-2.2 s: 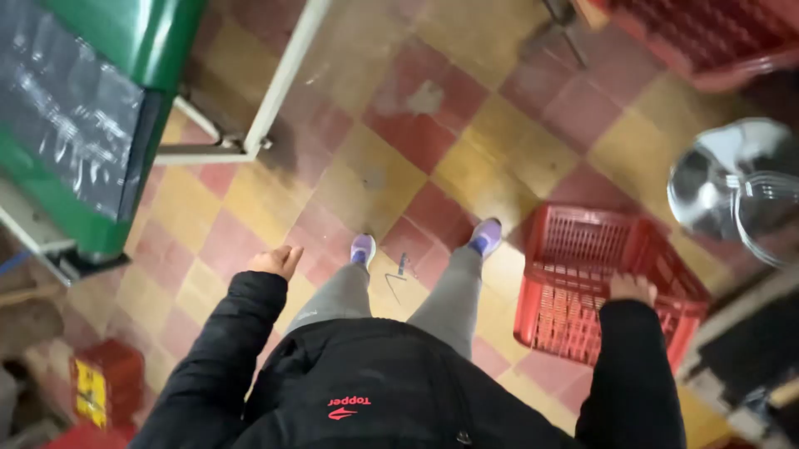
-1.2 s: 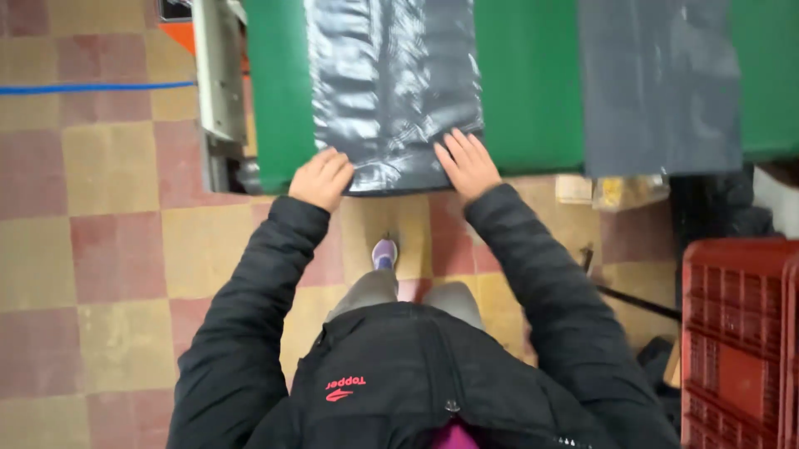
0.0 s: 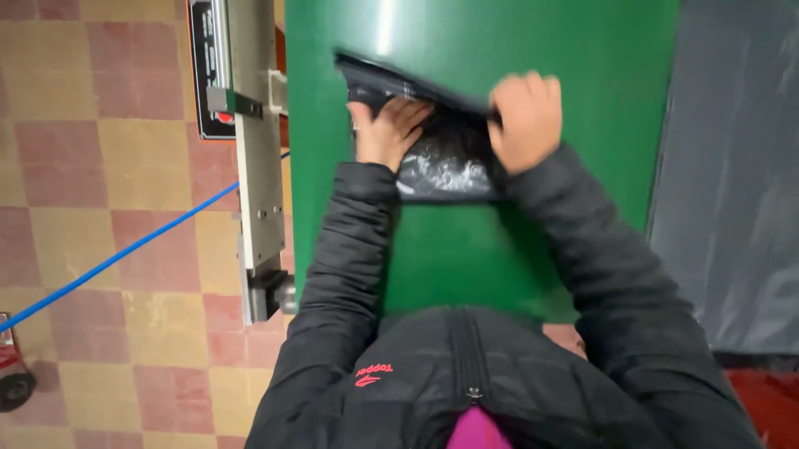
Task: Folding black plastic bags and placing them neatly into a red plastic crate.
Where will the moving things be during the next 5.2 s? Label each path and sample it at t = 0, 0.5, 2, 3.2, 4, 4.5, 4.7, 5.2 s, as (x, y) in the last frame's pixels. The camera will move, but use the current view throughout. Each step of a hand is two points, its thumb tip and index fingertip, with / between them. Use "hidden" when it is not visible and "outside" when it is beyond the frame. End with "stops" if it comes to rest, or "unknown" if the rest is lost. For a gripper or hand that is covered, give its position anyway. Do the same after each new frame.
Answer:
black plastic bag: (431, 137) (440, 186) (496, 211) (496, 211) (496, 211) (457, 216) (486, 264) (586, 285)
black plastic bag: (734, 175) (734, 175) (649, 196) (622, 202) (670, 221) (654, 225) (657, 285) (675, 305)
left hand: (433, 132)/(426, 103) (390, 227)/(386, 193) (653, 334)/(668, 328) (627, 162)/(627, 157) (686, 261)/(681, 254) (449, 202)/(431, 173) (485, 231)/(478, 217) (583, 273)/(585, 254)
right hand: (496, 111)/(496, 105) (488, 197)/(485, 192) (683, 344)/(704, 335) (767, 250)/(775, 245) (661, 277)/(659, 263) (710, 281)/(707, 269) (706, 332)/(703, 313) (752, 353)/(731, 330)

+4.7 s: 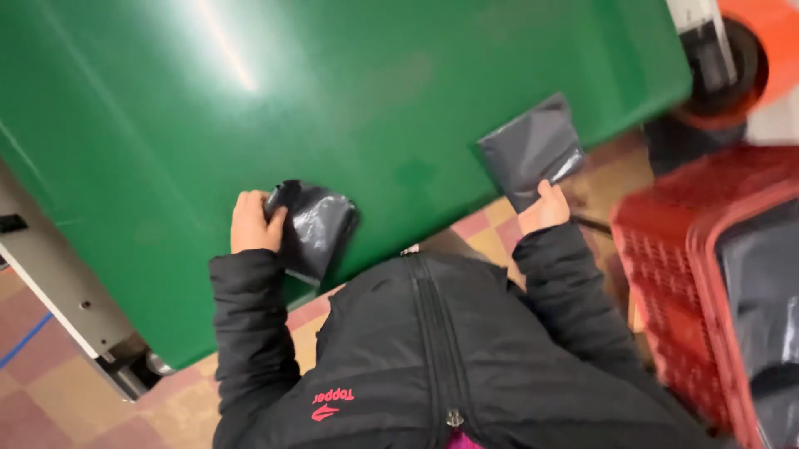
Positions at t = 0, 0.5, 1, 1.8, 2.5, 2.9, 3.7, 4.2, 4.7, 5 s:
black plastic bag: (312, 231) (358, 204) (351, 130) (342, 184) (342, 184) (342, 184) (342, 184) (348, 200) (505, 225) (787, 358)
black plastic bag: (532, 151) (533, 175) (454, 47) (450, 154) (444, 138) (465, 127) (367, 184) (348, 199) (533, 231) outside
left hand: (282, 204)/(265, 196) (324, 199)/(312, 182) (321, 114)/(300, 86) (438, 203)/(441, 188) (428, 168)/(396, 155) (444, 125)/(423, 112) (360, 184)/(344, 156) (343, 187)/(313, 170) (543, 227)/(567, 207) (657, 269)/(695, 255)
right hand: (545, 174)/(536, 159) (556, 175)/(532, 164) outside (508, 167)/(496, 168) (477, 114)/(487, 112) (471, 109)/(490, 60) (382, 168)/(383, 153) (357, 194)/(364, 180) (535, 228)/(553, 206) outside

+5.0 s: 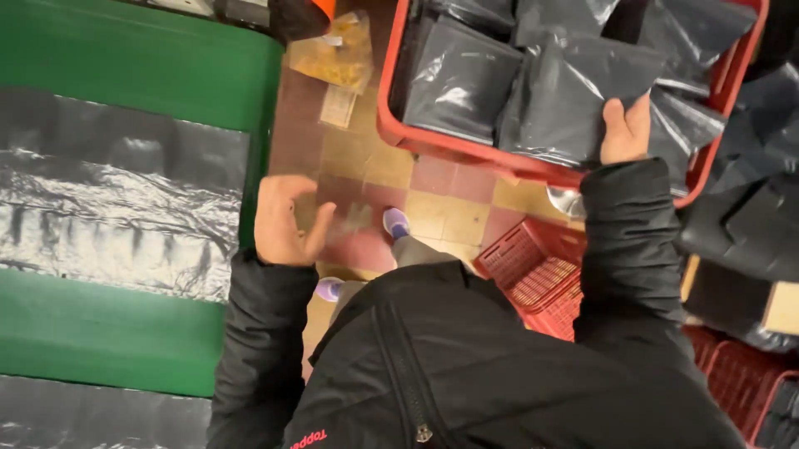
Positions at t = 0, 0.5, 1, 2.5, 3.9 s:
black plastic bag: (100, 418) (100, 418) (123, 401) (83, 421) (49, 435)
black plastic bag: (119, 193) (119, 193) (119, 193) (119, 193) (106, 222)
left hand: (330, 204)/(311, 181) (264, 357)/(229, 367) outside outside (244, 291)/(199, 267)
right hand: (613, 98)/(627, 66) (293, 273)/(261, 263) (210, 422)/(182, 442) (84, 416)/(73, 432) (233, 271)/(170, 250)

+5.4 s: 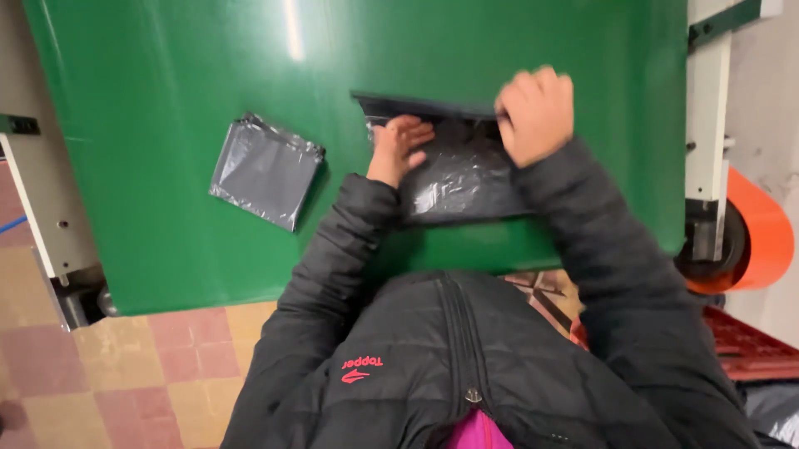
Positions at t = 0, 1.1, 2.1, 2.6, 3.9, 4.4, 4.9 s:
black plastic bag: (266, 171) (328, 218) (317, 159) (276, 203) stops
black plastic bag: (456, 162) (406, 250) (419, 80) (394, 108) (328, 200) (382, 166) (386, 204)
left hand: (396, 119)/(418, 122) (299, 205)/(285, 187) (296, 153)/(279, 131) (50, 146)/outside (328, 263)/(300, 219) (379, 218)/(349, 195) (330, 210)/(322, 205)
right hand: (502, 111)/(504, 108) (431, 266)/(427, 258) (418, 135)/(421, 121) (393, 127)/(391, 111) (380, 192)/(363, 182) (414, 141)/(418, 137) (443, 142)/(439, 132)

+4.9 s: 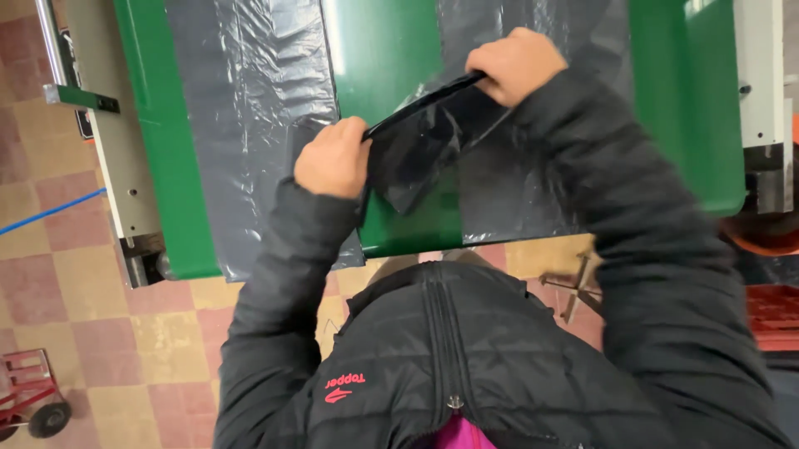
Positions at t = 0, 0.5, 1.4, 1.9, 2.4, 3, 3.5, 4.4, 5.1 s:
black plastic bag: (306, 137) (306, 137) (306, 137) (306, 137) (306, 137) (306, 137) (348, 180) (398, 152) (398, 152)
black plastic bag: (424, 135) (494, 118) (478, 153) (533, 153) (543, 148) (389, 146) (354, 153) (400, 150) (400, 150)
black plastic bag: (256, 112) (256, 112) (256, 112) (256, 112) (256, 112) (256, 112) (256, 112) (236, 169) (259, 84)
left hand: (370, 140)/(362, 134) (387, 75)/(386, 50) (430, 202)/(430, 187) (492, 179)/(488, 177) (511, 129)/(494, 122) (342, 157)/(324, 149) (325, 153)/(304, 139) (225, 258)/(228, 246) (197, 31)/(194, 26)

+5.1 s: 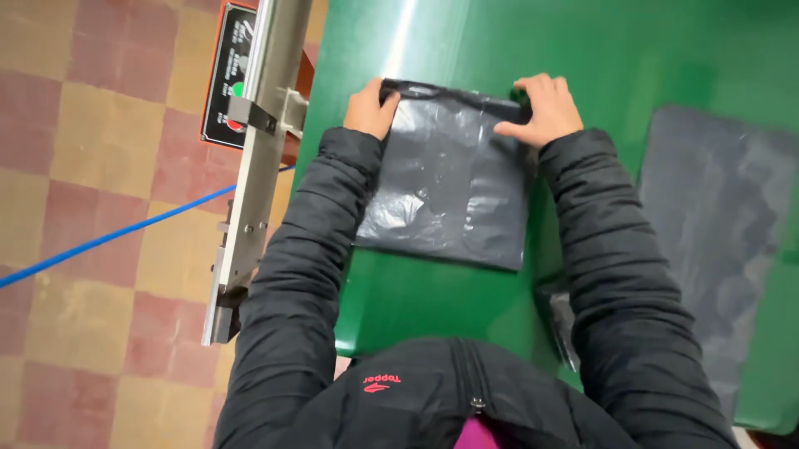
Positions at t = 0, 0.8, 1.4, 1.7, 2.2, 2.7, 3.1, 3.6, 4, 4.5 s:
black plastic bag: (559, 322) (559, 322) (559, 322) (559, 322) (559, 322) (600, 323) (566, 305) (515, 267) stops
black plastic bag: (559, 318) (559, 318) (559, 318) (559, 318) (559, 318) (600, 319) (567, 302) (516, 264) stops
black plastic bag: (447, 177) (440, 227) (472, 256) (477, 253) (591, 318) (611, 321) (580, 305) (516, 262) stops
black plastic bag: (714, 237) (714, 237) (714, 237) (714, 237) (714, 237) (714, 237) (714, 237) outside outside (755, 304)
left hand: (398, 92)/(391, 82) (343, 190)/(362, 172) (429, 274)/(428, 282) (439, 236)/(423, 233) (541, 302)/(542, 294) (605, 286)/(590, 255) (563, 277)/(548, 250) (602, 413)/(642, 399) (653, 421)/(647, 409) (669, 201)/(655, 187)
right hand: (502, 123)/(518, 86) (468, 256)/(464, 254) (434, 303)/(430, 289) (480, 273)/(478, 254) (584, 325)/(612, 309) (616, 323)/(663, 326) (619, 397)/(677, 361) (706, 423)/(717, 396) (750, 441)/(748, 422) (767, 245)/(778, 235)

